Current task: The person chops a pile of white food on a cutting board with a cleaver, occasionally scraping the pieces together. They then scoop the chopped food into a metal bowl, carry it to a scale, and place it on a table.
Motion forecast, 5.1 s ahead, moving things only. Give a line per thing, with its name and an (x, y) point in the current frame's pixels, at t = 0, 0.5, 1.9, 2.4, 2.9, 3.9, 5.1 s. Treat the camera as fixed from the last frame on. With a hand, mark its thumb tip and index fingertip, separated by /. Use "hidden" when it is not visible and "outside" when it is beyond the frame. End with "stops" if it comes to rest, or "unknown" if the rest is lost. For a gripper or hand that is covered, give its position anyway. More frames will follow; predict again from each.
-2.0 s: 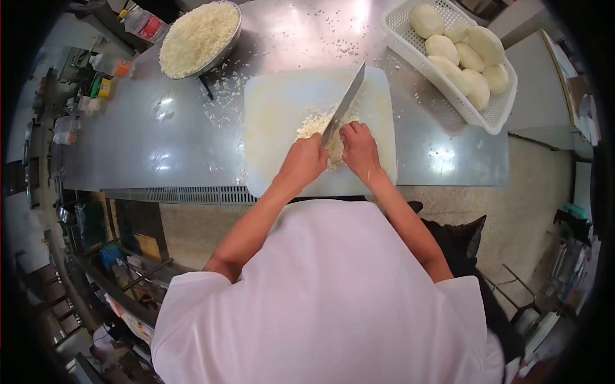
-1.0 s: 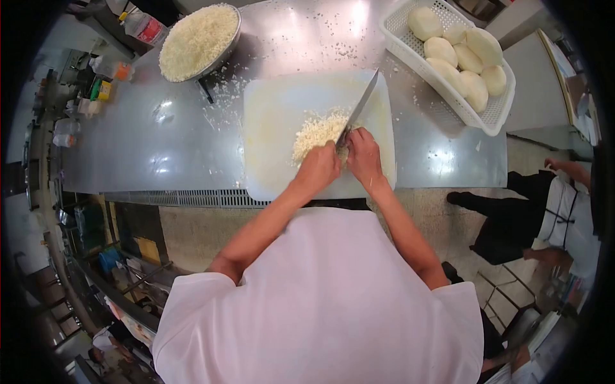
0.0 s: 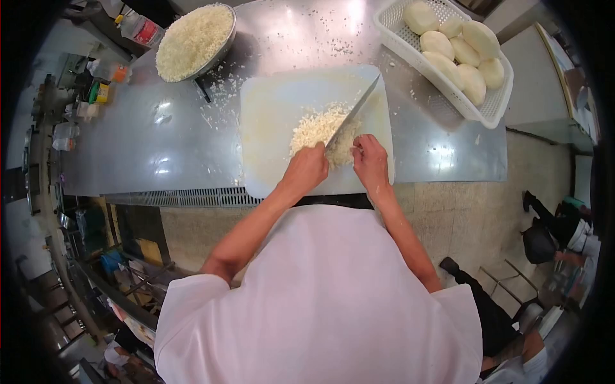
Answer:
steel cleaver with wooden handle: (351, 114) (358, 122) (327, 116) (327, 113) (325, 114) (251, 105) (371, 131)
left hand: (324, 154)/(318, 153) (327, 163)/(323, 163) (306, 161)/(302, 162) (310, 157)/(305, 159) (304, 157)/(299, 159) (247, 149)/(246, 147) (346, 168)/(340, 168)
right hand: (356, 150)/(356, 143) (360, 144)/(357, 143) (357, 144)/(354, 138) (363, 147)/(360, 137) (362, 152)/(357, 144) (360, 157)/(359, 153) (364, 160)/(364, 158)

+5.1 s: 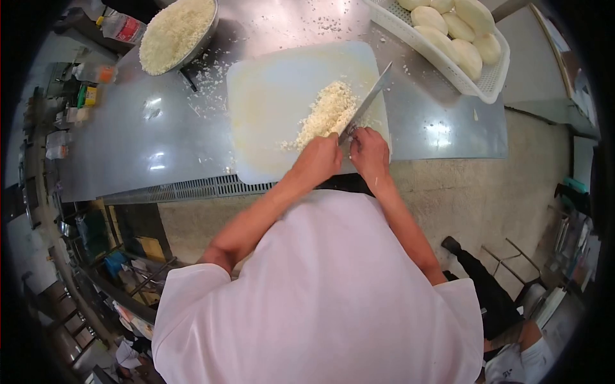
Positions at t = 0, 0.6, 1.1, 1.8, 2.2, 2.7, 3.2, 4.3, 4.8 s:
steel cleaver with wooden handle: (363, 107) (347, 105) (334, 105) (340, 108) (355, 110) (374, 111) (324, 124) (283, 101) (273, 72)
pile of chopped white food: (330, 113) (330, 113) (330, 113) (330, 113) (330, 113) (330, 113) (295, 109) (291, 104) (274, 110)
left hand: (339, 146)/(333, 147) (321, 149)/(314, 149) (307, 152)/(304, 151) (311, 155)/(306, 155) (324, 153)/(319, 153) (344, 151)/(340, 150) (291, 156)/(285, 155) (250, 134)/(247, 139) (245, 106)/(247, 105)
right hand: (358, 138)/(358, 136) (372, 145)/(367, 139) (357, 134)/(351, 129) (361, 139)/(360, 136) (362, 137)/(360, 134) (394, 137)/(393, 132) (402, 134)/(403, 130) (375, 106)/(375, 97) (298, 101)/(296, 89)

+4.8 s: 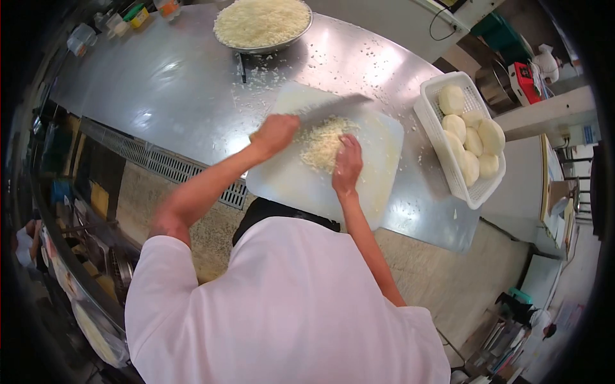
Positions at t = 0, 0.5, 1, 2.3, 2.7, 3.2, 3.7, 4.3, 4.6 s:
steel cleaver with wooden handle: (330, 110) (284, 126) (339, 134) (359, 151) (349, 148) (331, 133) (313, 124) (294, 104) (327, 137)
pile of chopped white food: (326, 144) (323, 160) (343, 160) stops
left hand: (291, 124)/(291, 124) (264, 165)/(261, 166) (322, 169)/(316, 171) (329, 181)/(323, 182) (322, 177)/(315, 179) (305, 168)/(299, 171) (290, 158)/(284, 161) (272, 140)/(267, 143) (295, 171)/(291, 172)
right hand: (339, 147)/(341, 136) (350, 141)/(349, 134) (363, 165)/(363, 162) (353, 187)/(355, 185) (366, 188)/(367, 186) (365, 182)/(370, 175) (355, 176)/(354, 169) (329, 178)/(329, 178) (357, 184)/(357, 184)

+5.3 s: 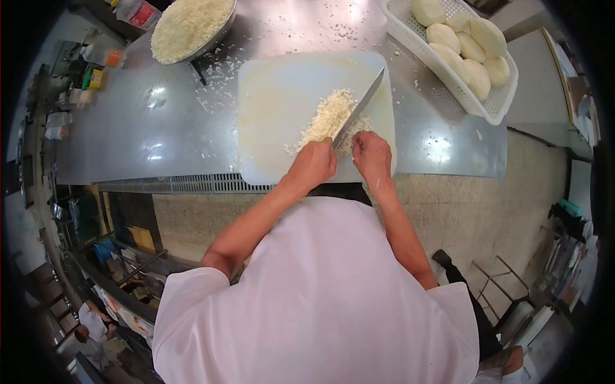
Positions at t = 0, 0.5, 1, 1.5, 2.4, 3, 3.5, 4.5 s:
steel cleaver with wooden handle: (357, 111) (364, 116) (321, 129) (297, 129) (250, 109) (289, 84) (164, 27) (297, 101)
pile of chopped white food: (332, 119) (332, 119) (329, 109) (313, 105) (313, 118) (295, 90) (164, 13) hidden
left hand: (330, 150)/(327, 151) (336, 153)/(330, 154) (286, 153)/(282, 153) (249, 127)/(245, 123) (248, 147)/(246, 152) (290, 128)/(290, 137) (164, 50)/(167, 59) (269, 124)/(272, 118)
right hand: (359, 140)/(358, 139) (395, 130)/(395, 128) (413, 130)/(415, 129) (410, 117)/(411, 115) (345, 99)/(343, 81) (282, 94)/(291, 68) (165, 7)/outside outside

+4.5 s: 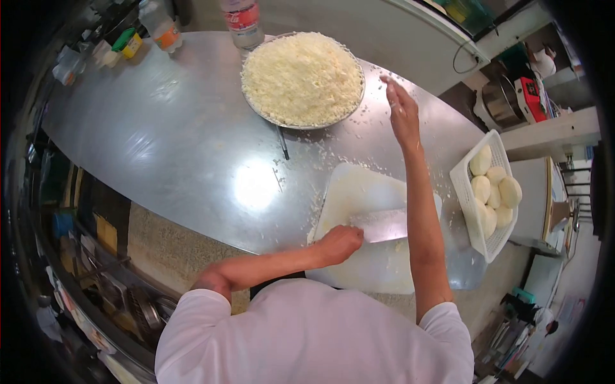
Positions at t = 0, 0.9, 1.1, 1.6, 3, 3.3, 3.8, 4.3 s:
steel cleaver with wooden handle: (380, 227) (370, 219) stops
metal bowl heaped with chopped pale yellow food: (303, 81) (303, 81) (303, 81) (303, 81) (426, 250) (459, 311) (483, 321) (505, 308)
left hand: (353, 240)/(356, 235) (298, 9)/(297, 14) (320, 15)/(324, 31) (247, 33)/(249, 28) (396, 174)/(390, 184) (466, 261)/(459, 267) (501, 285)/(496, 288) (520, 280)/(518, 280)
right hand: (390, 84)/(383, 78) (360, 85)/(361, 76) (359, 81)/(358, 77) (364, 118)/(360, 118) (460, 268)/(455, 274) (469, 327)/(466, 332) (481, 341)/(479, 344) (499, 330)/(498, 331)

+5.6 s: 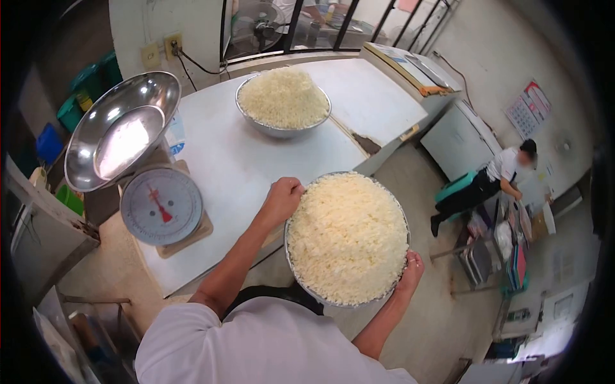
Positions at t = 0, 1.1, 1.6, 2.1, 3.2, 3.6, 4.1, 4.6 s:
metal bowl heaped with chopped pale yellow food: (347, 239) (359, 174) (354, 166) (304, 137) (307, 121) (307, 121) (307, 121) hidden
metal bowl heaped with chopped off-white food: (283, 102) (296, 95) (291, 99) (229, 84) (217, 92) (217, 92) (217, 92) hidden
left hand: (301, 185)/(298, 192) (309, 123)/(311, 122) (306, 127)/(306, 125) (241, 105)/(243, 105) (229, 234)/(222, 218) (285, 334)/(278, 328) outside outside
right hand: (409, 248)/(406, 252) (406, 159)/(405, 165) (398, 154)/(396, 160) (352, 117)/(351, 123) (355, 88)/(352, 73) (284, 297)/(276, 295) outside outside

